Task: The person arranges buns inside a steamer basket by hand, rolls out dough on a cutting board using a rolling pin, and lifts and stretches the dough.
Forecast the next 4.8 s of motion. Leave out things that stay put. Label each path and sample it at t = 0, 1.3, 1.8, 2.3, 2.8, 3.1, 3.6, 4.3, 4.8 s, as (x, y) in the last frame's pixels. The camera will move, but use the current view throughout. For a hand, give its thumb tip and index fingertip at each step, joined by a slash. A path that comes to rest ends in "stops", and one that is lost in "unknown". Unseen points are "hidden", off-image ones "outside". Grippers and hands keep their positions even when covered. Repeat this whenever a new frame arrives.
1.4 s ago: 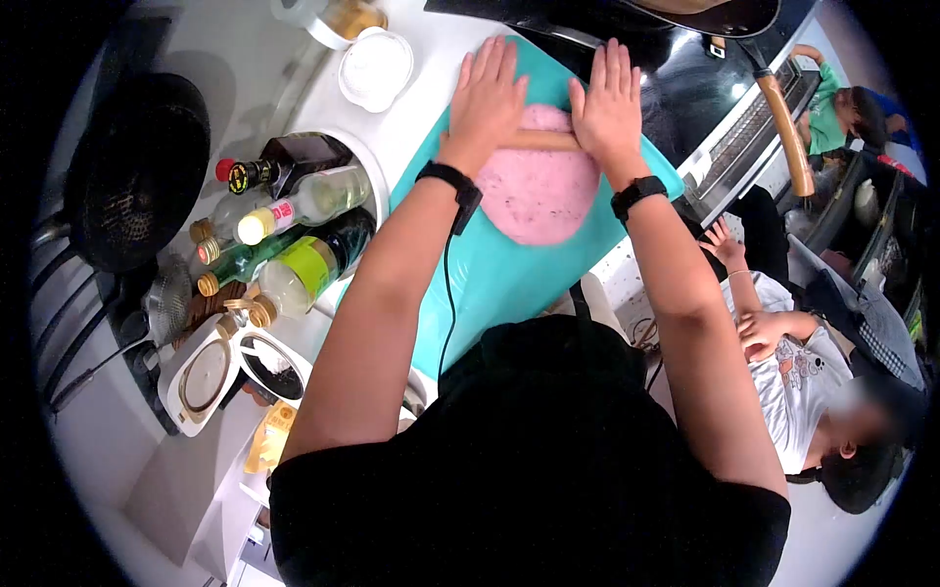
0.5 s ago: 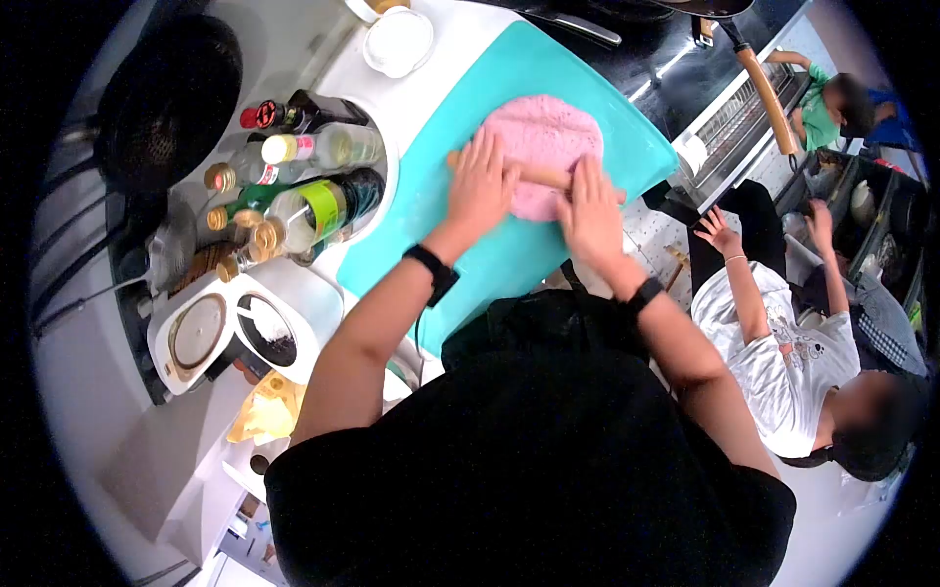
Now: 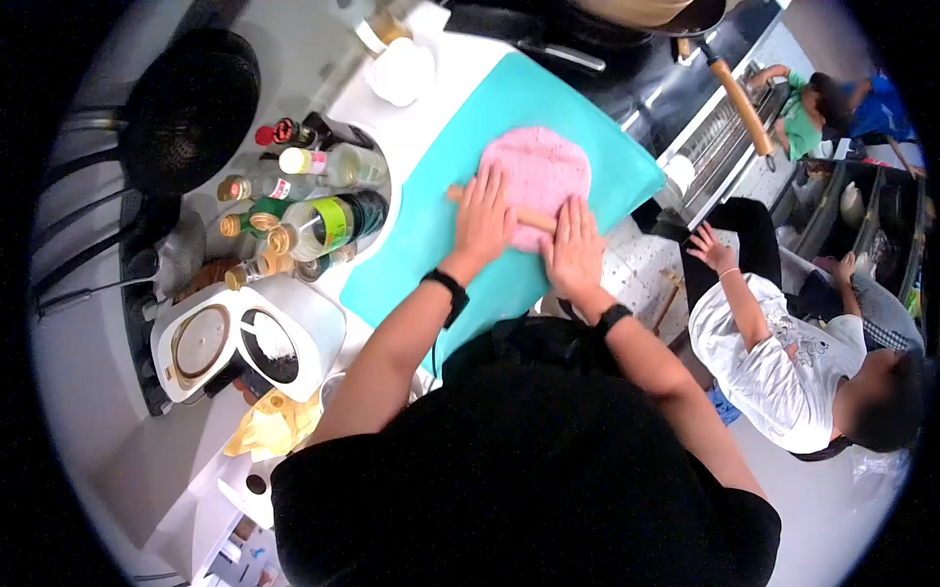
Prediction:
pink speckled dough: (536, 185) (555, 161) (522, 200) stops
wooden rolling pin: (526, 217) (682, 247) (623, 223) (514, 232) (522, 177) (534, 132) (537, 158) (520, 202) (515, 204)
left hand: (513, 203)/(503, 167) (539, 188)/(555, 161) (492, 281)/(494, 247) (486, 241)/(474, 205) (504, 169)/(490, 132) (527, 102)/(513, 70) (523, 125)/(503, 94) (509, 171)/(496, 135) (505, 176)/(498, 141)
right hand: (546, 231)/(568, 197) (669, 294)/(683, 290) (628, 270)/(641, 263) (537, 250)/(539, 220) (544, 179)/(571, 145) (559, 110)/(588, 85) (562, 136)/(593, 112) (547, 186)/(565, 153) (541, 195)/(568, 164)

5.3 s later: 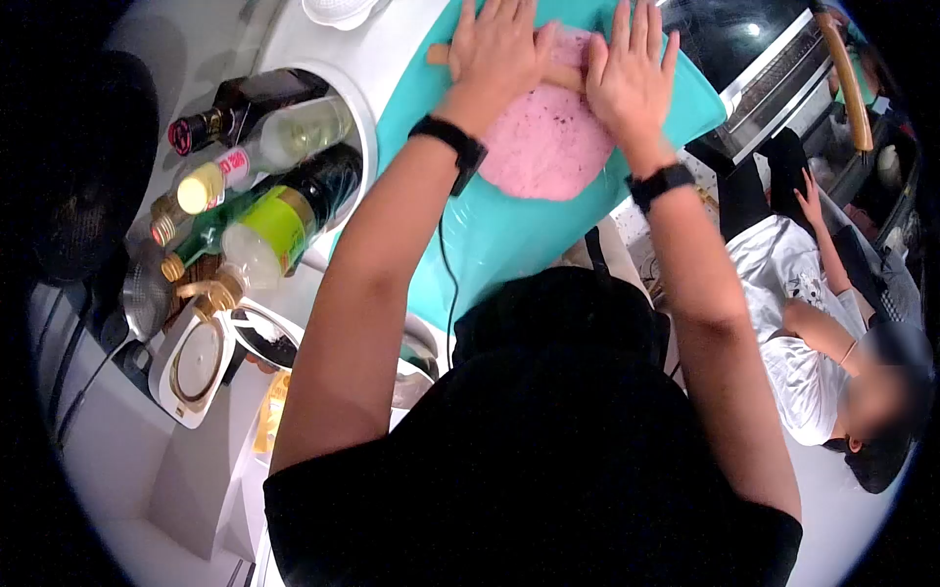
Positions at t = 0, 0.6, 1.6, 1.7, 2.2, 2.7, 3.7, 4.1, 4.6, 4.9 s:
wooden rolling pin: (543, 72) (539, 125) (516, 215) (513, 227) (508, 219) (490, 153) (530, 165) (539, 162) (603, 155) (606, 18)
left hand: (550, 34)/outside (526, 86)/(502, 35) (492, 198)/(483, 159) (486, 219)/(477, 184) (469, 264)/(463, 237) (440, 166)/(392, 167) (482, 162)/(425, 156) (544, 185)/(484, 176) (491, 133)/(447, 128) (501, 142)/(477, 126)
right hand: (594, 42)/(631, 7) (581, 102)/(614, 53) (526, 236)/(547, 192) (526, 258)/(540, 217) (570, 196)/(539, 182) (449, 112)/(416, 66) (494, 106)/(458, 61) (558, 125)/(522, 77) (662, 130)/(643, 115) (684, 63)/(677, 39)

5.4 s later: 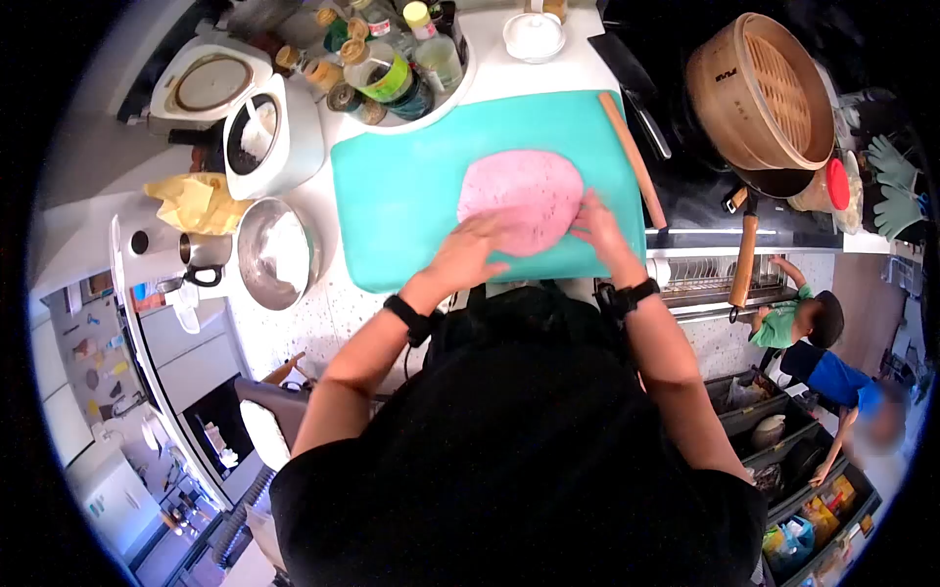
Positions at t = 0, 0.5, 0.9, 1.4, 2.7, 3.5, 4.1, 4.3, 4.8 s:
wooden rolling pin: (634, 158) (654, 148) (649, 143) (507, 196) (516, 162) (510, 176) (516, 160) (517, 148) (519, 168)
left hand: (502, 248)/(509, 219) (479, 204)/(459, 187) (451, 198)/(436, 175) (490, 201)/(477, 165) (503, 142)/(494, 111) (502, 168)/(497, 137) (505, 161)/(500, 129) (509, 145)/(507, 112) (516, 193)/(513, 155)
right hand: (584, 184)/(573, 192) (628, 178)/(643, 169) (652, 173)/(663, 163) (541, 209)/(547, 184) (542, 136)/(569, 113) (539, 176)/(562, 144) (544, 175)/(564, 141) (547, 161)/(571, 129) (541, 201)/(567, 169)

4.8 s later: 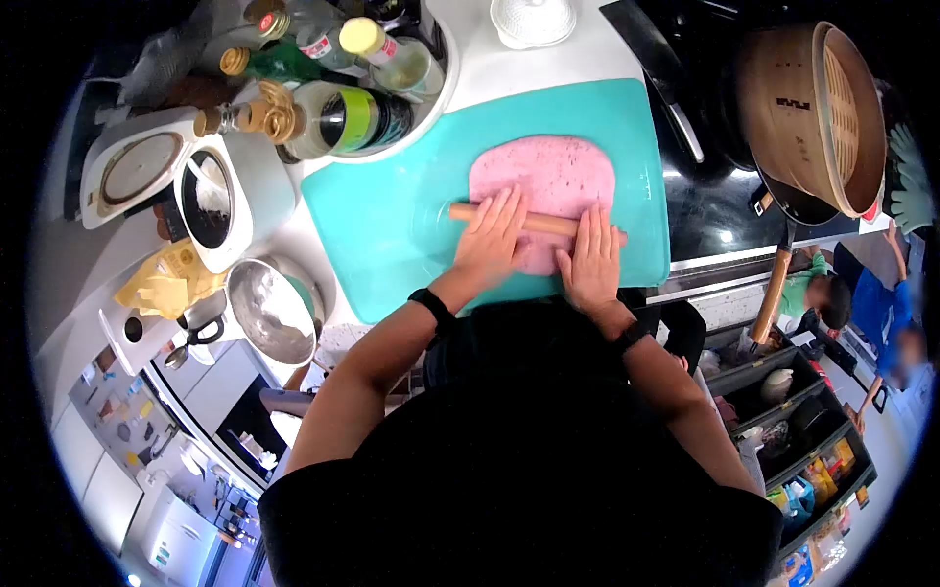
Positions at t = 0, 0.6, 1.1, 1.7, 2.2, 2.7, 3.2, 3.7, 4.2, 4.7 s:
pink speckled dough: (543, 198) (543, 198) (537, 189) (540, 197) (537, 187) (537, 191) (538, 178) stops
wooden rolling pin: (538, 223) (549, 244) (642, 216) (701, 202) (701, 202) (668, 178) (537, 234) (542, 179) (552, 174) (542, 221)
left hand: (529, 225)/(522, 179) (533, 235)/(531, 183) (523, 139)/(512, 132) (543, 189)/(547, 170) (518, 286)/(538, 256) (560, 277)/(577, 241) (510, 216)/(492, 172) (519, 179)/(506, 135) (523, 162)/(501, 118) (519, 175)/(509, 134)
right hand: (560, 234)/(589, 195) (572, 242)/(591, 207) (655, 238)/(661, 224) (606, 177)/(595, 145) (651, 234)/(667, 207) (682, 211)/(688, 198) (572, 210)/(597, 175) (579, 176)/(602, 141) (580, 166)/(608, 130) (574, 171)/(599, 135)

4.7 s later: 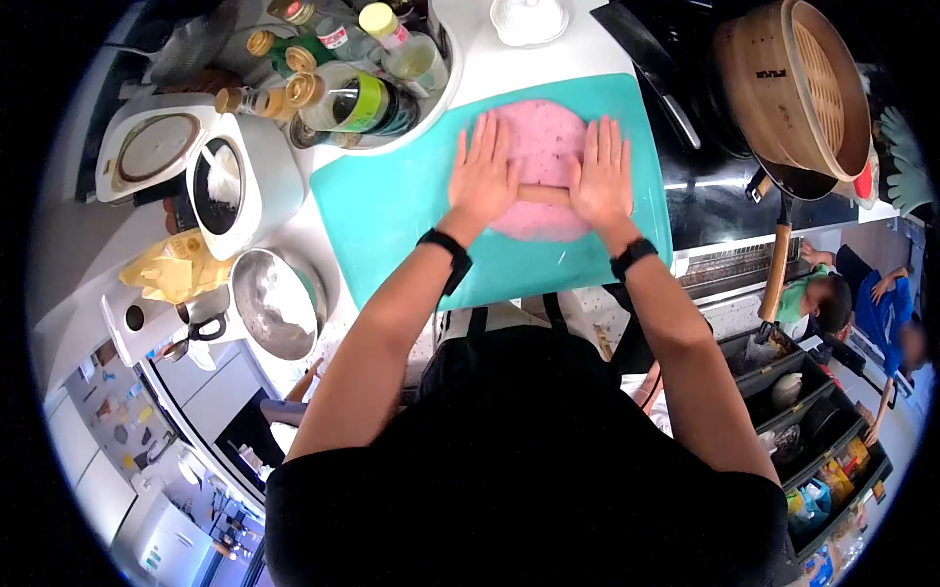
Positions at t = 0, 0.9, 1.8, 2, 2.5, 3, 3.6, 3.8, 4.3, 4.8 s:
pink speckled dough: (539, 169) (539, 169) (539, 169) (539, 169) (541, 171) (543, 169) (525, 198) (527, 198) (532, 183) (532, 183)
wooden rolling pin: (542, 194) (533, 238) (546, 150) (545, 214) (661, 185) (654, 178) (645, 170) (655, 164) (506, 262) (519, 243)
left hand: (519, 161)/(509, 123) (512, 222)/(501, 181) (533, 126)/(523, 83) (524, 217)/(518, 168) (544, 126)/(526, 106) (555, 191)/(560, 168) (490, 298)/(508, 265) (481, 285)/(497, 259) (486, 232)/(472, 192) (498, 227)/(495, 187)
right hand: (572, 158)/(594, 122) (554, 229)/(578, 192) (572, 135)/(594, 99) (571, 236)/(583, 200) (667, 228)/(677, 211) (602, 184)/(593, 152) (644, 214)/(666, 190) (657, 196)/(671, 177) (532, 251)/(550, 214) (535, 247)/(551, 206)

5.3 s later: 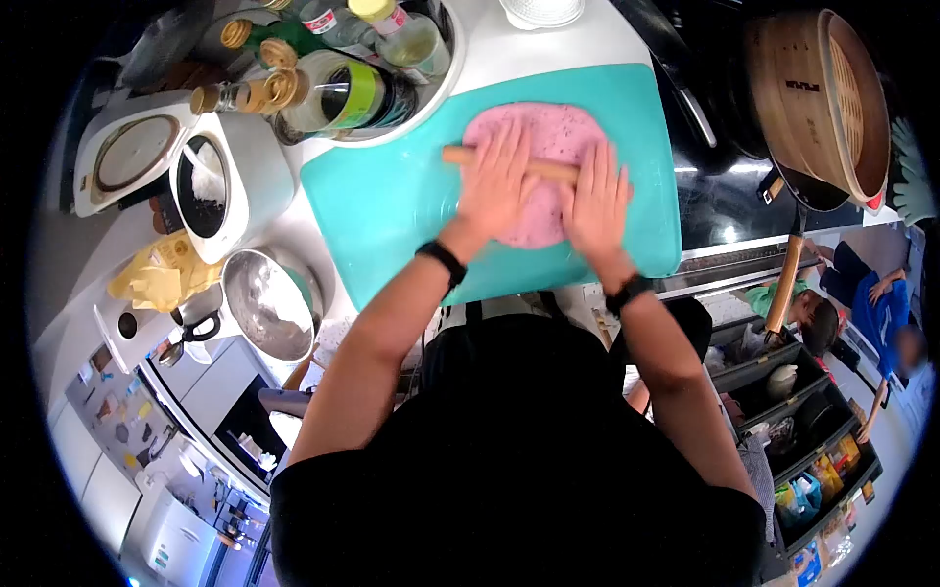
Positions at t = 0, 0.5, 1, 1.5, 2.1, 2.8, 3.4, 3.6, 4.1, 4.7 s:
pink speckled dough: (538, 170) (538, 170) (538, 170) (538, 170) (538, 170) (526, 186) (553, 177) (538, 191) stops
wooden rolling pin: (539, 167) (541, 175) (526, 218) (517, 240) (510, 287) (719, 165) (719, 165) (716, 156) (627, 173) (566, 180)
left hand: (537, 166)/(527, 122) (535, 185)/(525, 143) (510, 197)/(499, 154) (497, 206)/(490, 164) (476, 252)/(480, 228) (530, 143)/(517, 126) (499, 270)/(520, 256) (509, 294)/(537, 262) (481, 273)/(491, 244) (551, 125)/(535, 78)
right hand: (564, 171)/(594, 135) (562, 194)/(589, 153) (559, 206)/(588, 167) (544, 215)/(570, 179) (567, 276)/(563, 255) (595, 133)/(598, 110) (613, 276)/(612, 256) (699, 190)/(722, 168) (640, 222)/(645, 200) (607, 138)/(643, 115)

